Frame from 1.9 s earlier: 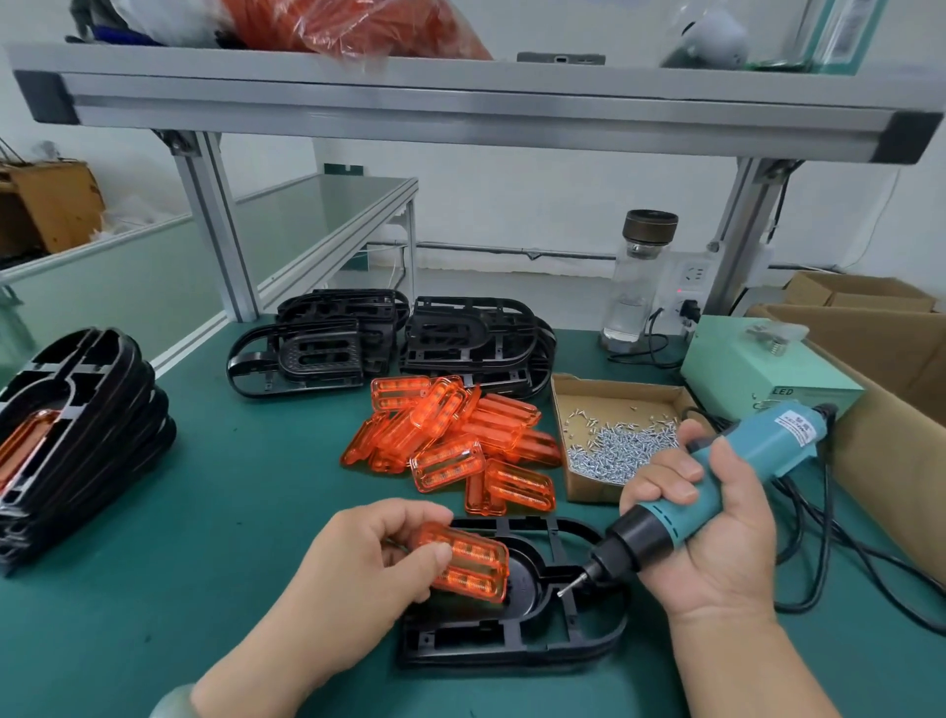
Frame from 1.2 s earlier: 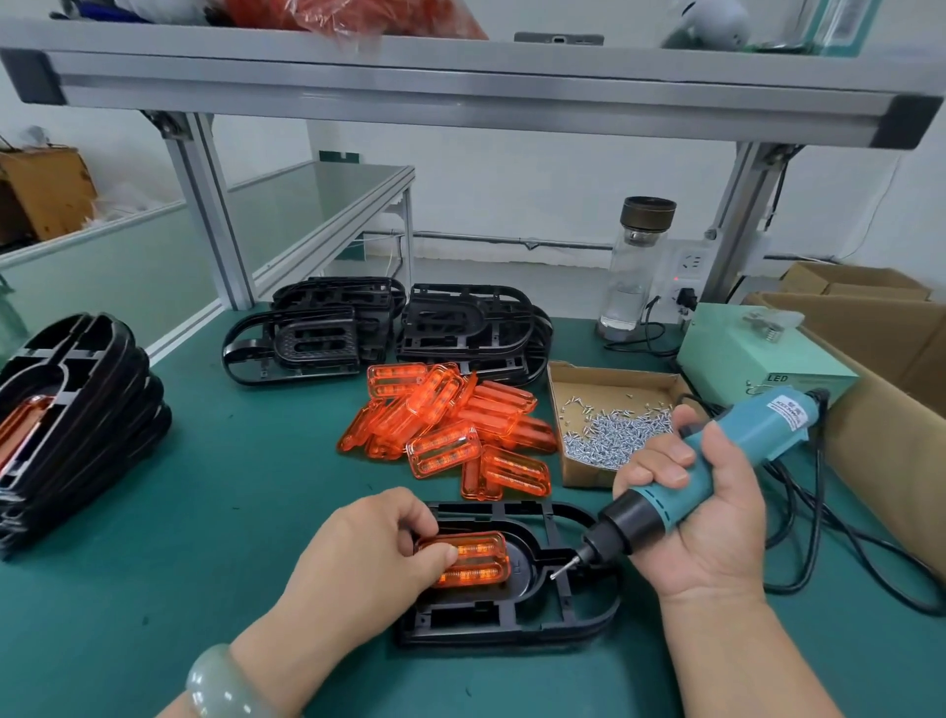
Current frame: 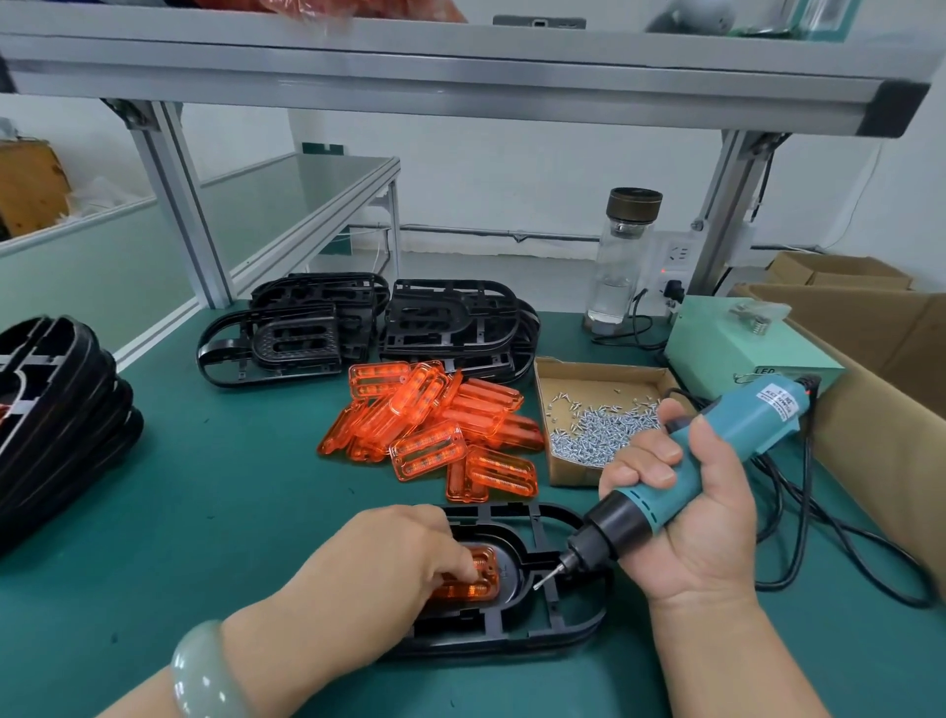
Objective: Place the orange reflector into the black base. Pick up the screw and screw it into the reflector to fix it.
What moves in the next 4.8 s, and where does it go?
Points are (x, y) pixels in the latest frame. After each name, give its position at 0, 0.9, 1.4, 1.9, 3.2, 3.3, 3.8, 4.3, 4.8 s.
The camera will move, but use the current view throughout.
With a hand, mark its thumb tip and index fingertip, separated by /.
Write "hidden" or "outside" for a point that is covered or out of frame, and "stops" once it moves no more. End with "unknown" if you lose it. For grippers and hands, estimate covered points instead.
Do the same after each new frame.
orange reflector: (455, 574) (489, 570) stops
left hand: (450, 545)/(493, 548) (579, 416)/(598, 391) (570, 433)/(602, 432) (619, 393)/(641, 399) (486, 504)/(483, 472) (492, 510)/(487, 467) (502, 508)/(518, 505) (512, 514)/(526, 497) (512, 513)/(525, 494)
right hand: (686, 418)/(672, 408) (696, 407)/(684, 404) (728, 414)/(686, 394) (696, 415)/(680, 401) (688, 413)/(688, 423) (690, 416)/(691, 426) (692, 421)/(687, 426) (691, 423)/(682, 430) (687, 423)/(678, 432)

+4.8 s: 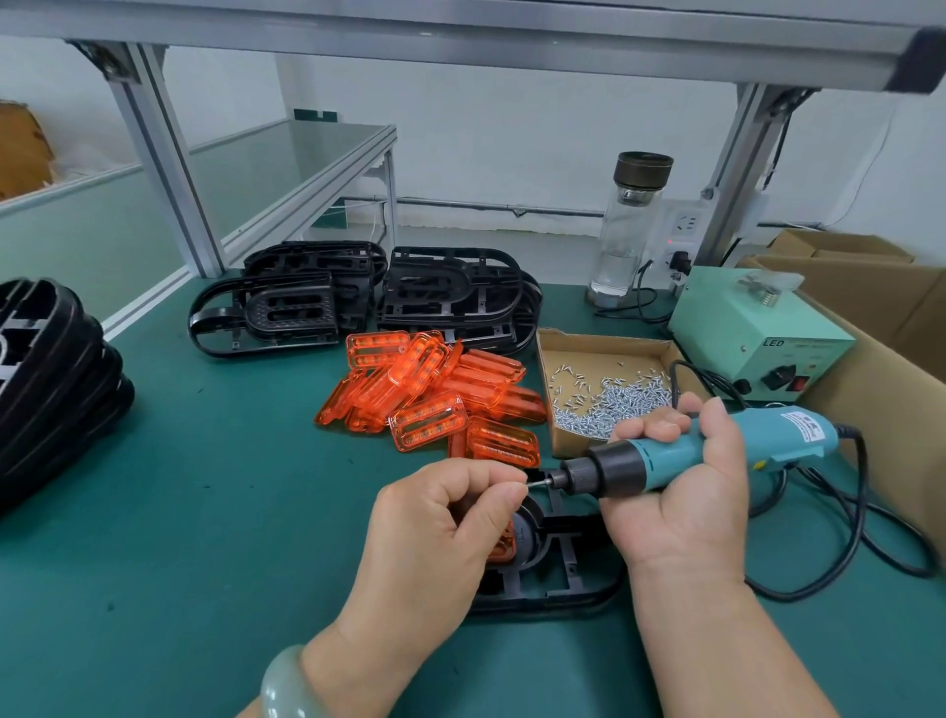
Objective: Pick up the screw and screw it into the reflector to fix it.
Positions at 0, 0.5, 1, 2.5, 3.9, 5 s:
teal electric screwdriver: (684, 453) (685, 452) (719, 450) (710, 405) (610, 334) (615, 345)
orange reflector: (500, 543) (500, 543) (469, 534) (491, 546) stops
small silver screw: (528, 484) (514, 486) (537, 490) (519, 536) stops
left hand: (516, 482)/(530, 462) (532, 484)/(536, 487) (460, 510)/(478, 507) (491, 527)/(502, 517) (492, 528)/(505, 520) (495, 528)/(502, 529)
right hand: (697, 393)/(687, 401) (697, 392)/(688, 397) (713, 384)/(714, 405) (637, 381)/(653, 370) (517, 378)/(520, 339) (517, 393)/(522, 350)

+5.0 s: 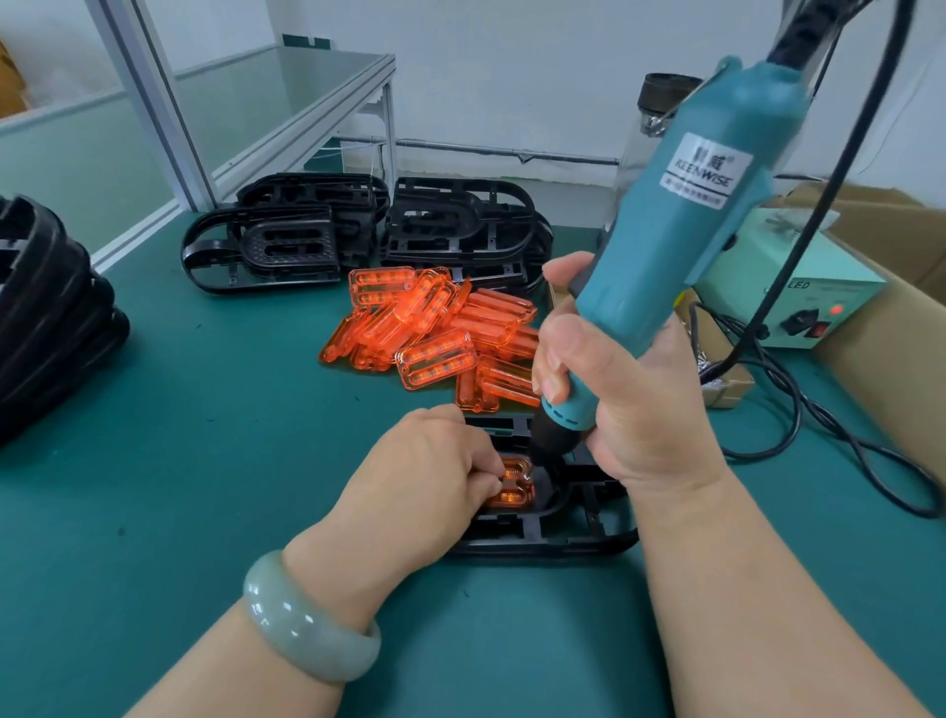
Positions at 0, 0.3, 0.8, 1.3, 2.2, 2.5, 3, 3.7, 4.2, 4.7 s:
teal electric screwdriver: (650, 264) (707, 278) (736, 328) (756, 354) (751, 361) (753, 361) (750, 361) (747, 365) (734, 363) (717, 371)
left hand: (506, 463)/(513, 465) (505, 465)/(511, 466) (504, 464)/(513, 463) (497, 458)/(503, 469) (615, 317)/(615, 288) (579, 340)/(608, 325) (603, 338)/(620, 350) (628, 315)/(635, 297) (575, 292)/(574, 275) (433, 366)/(442, 337)
right hand: (539, 317)/(545, 271) (593, 310)/(594, 269) (702, 287)/(696, 273) (740, 299)/(738, 298) (735, 301)/(741, 308) (735, 303)/(744, 314) (735, 301)/(742, 314) (734, 302)/(738, 311) (723, 304)/(729, 313) (708, 306)/(714, 318)

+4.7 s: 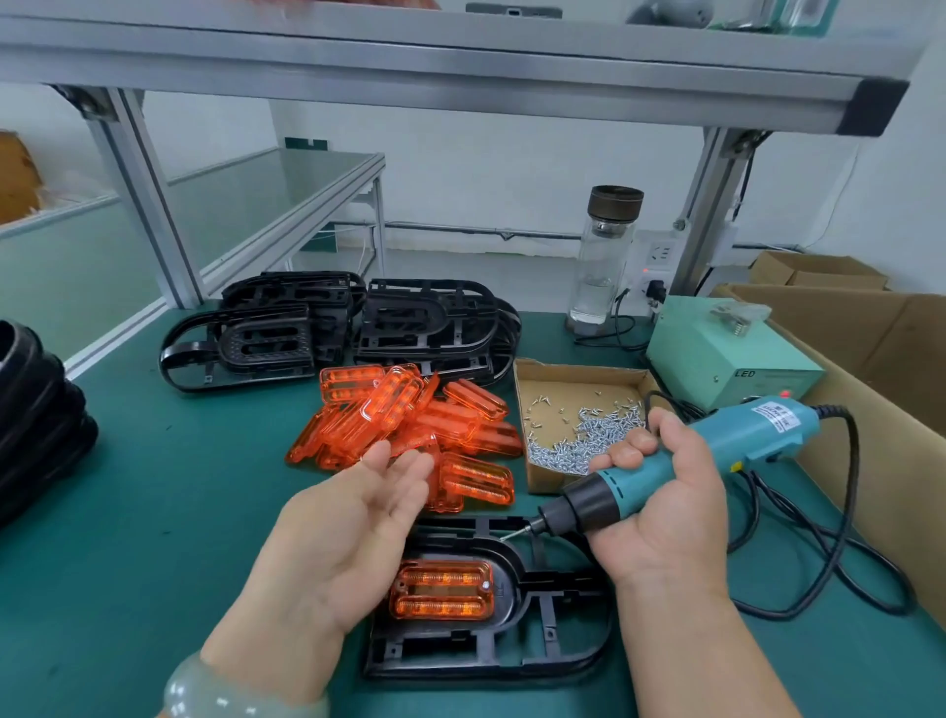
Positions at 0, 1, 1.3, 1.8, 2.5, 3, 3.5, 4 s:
left hand: (394, 470)/(403, 439) (470, 493)/(474, 486) (477, 523)/(480, 481) (484, 500)/(495, 494) (490, 506)/(499, 500) (507, 525)/(503, 493) (493, 511)/(501, 496) (408, 666)/(426, 483)

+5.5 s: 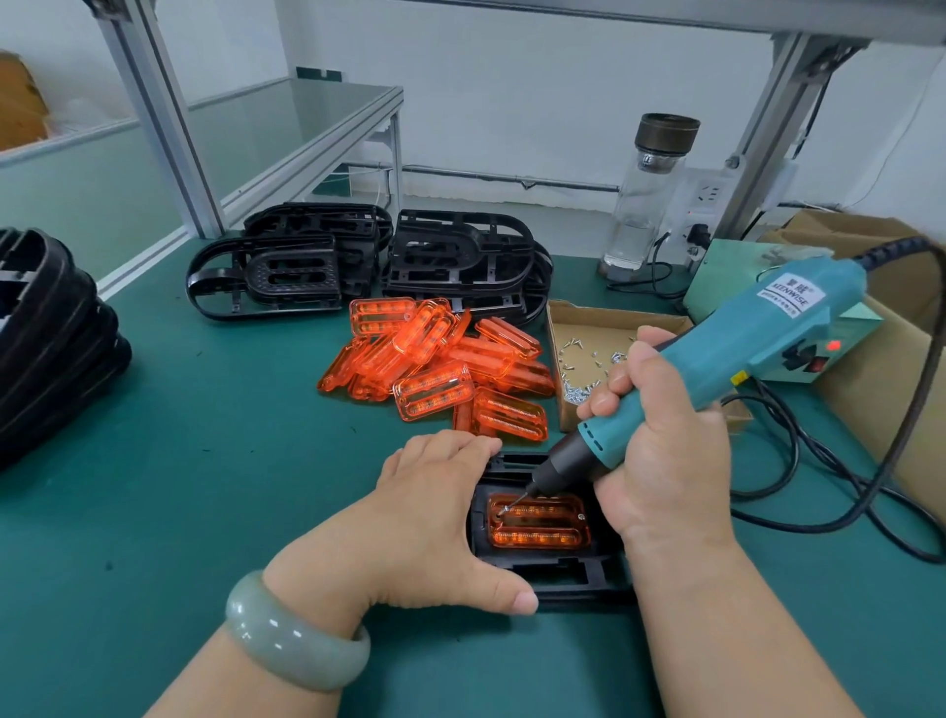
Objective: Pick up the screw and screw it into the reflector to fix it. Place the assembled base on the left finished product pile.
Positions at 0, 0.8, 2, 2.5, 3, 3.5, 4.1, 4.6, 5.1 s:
teal electric screwdriver: (687, 378) (613, 291) (597, 299) (630, 318) (754, 358) (779, 400) (771, 402) (764, 396) (744, 401)
orange reflector: (537, 521) (537, 521) (537, 521) (537, 521) (537, 521) (537, 521) (503, 491) (270, 416) (220, 433)
black plastic base: (573, 534) (578, 535) (575, 536) (575, 534) (577, 533) (585, 533) (553, 491) (294, 398) (236, 410)
small silver screw: (581, 517) (581, 517) (581, 517) (581, 517) (581, 517) (581, 517) (543, 476) hidden hidden
left hand: (538, 595)/(506, 419) (539, 595)/(527, 449) (539, 599)/(524, 455) (536, 600)/(529, 459) (538, 604)/(510, 424) (530, 449)/(537, 416) (493, 428)/(492, 399) (231, 382)/(222, 368) (188, 394)/(139, 383)
right hand: (625, 346)/(636, 339) (500, 350)/(515, 312) (491, 367)/(500, 344) (521, 365)/(521, 314) (711, 307)/(694, 291) (794, 341)/(785, 347) (805, 343)/(784, 343) (805, 343)/(771, 337) (769, 345)/(748, 343)

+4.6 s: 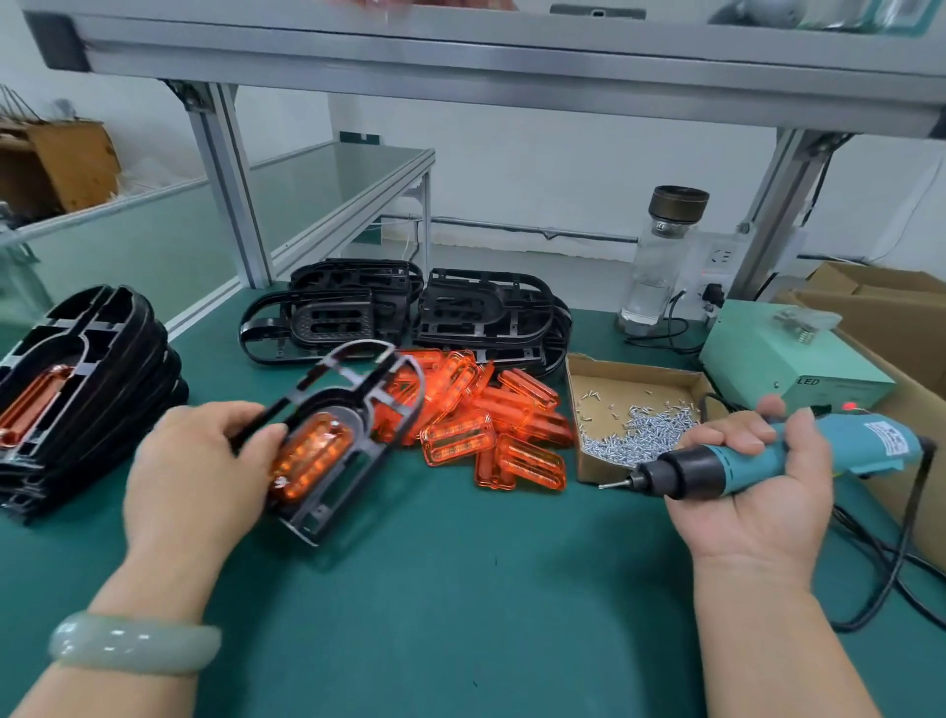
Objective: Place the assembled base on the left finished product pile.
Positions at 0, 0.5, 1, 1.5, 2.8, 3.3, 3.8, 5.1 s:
teal electric screwdriver: (769, 456) (751, 459) (738, 461) (732, 463) (704, 460) (708, 458) (734, 457) (742, 463)
orange reflector: (309, 456) (262, 470) hidden hidden (184, 458) stops
black plastic base: (331, 440) (277, 449) (210, 445) (199, 434) (205, 441) stops
black plastic base: (486, 305) (486, 305) (486, 305) (486, 305) (483, 297) (480, 271) (472, 407) (501, 549)
left hand: (276, 423)/(270, 410) (237, 432)/(196, 421) (271, 443)/(276, 408) (273, 438)/(252, 394) (453, 327)/(477, 301) (453, 330)/(467, 296) (451, 487)/(469, 443) (477, 446)/(482, 432)
right hand: (802, 408)/(774, 399) (772, 407)/(754, 404) (757, 405)/(742, 404) (752, 407)/(735, 405) (719, 403)/(705, 402) (724, 401)/(708, 402) (763, 402)/(736, 398) (764, 407)/(744, 404)

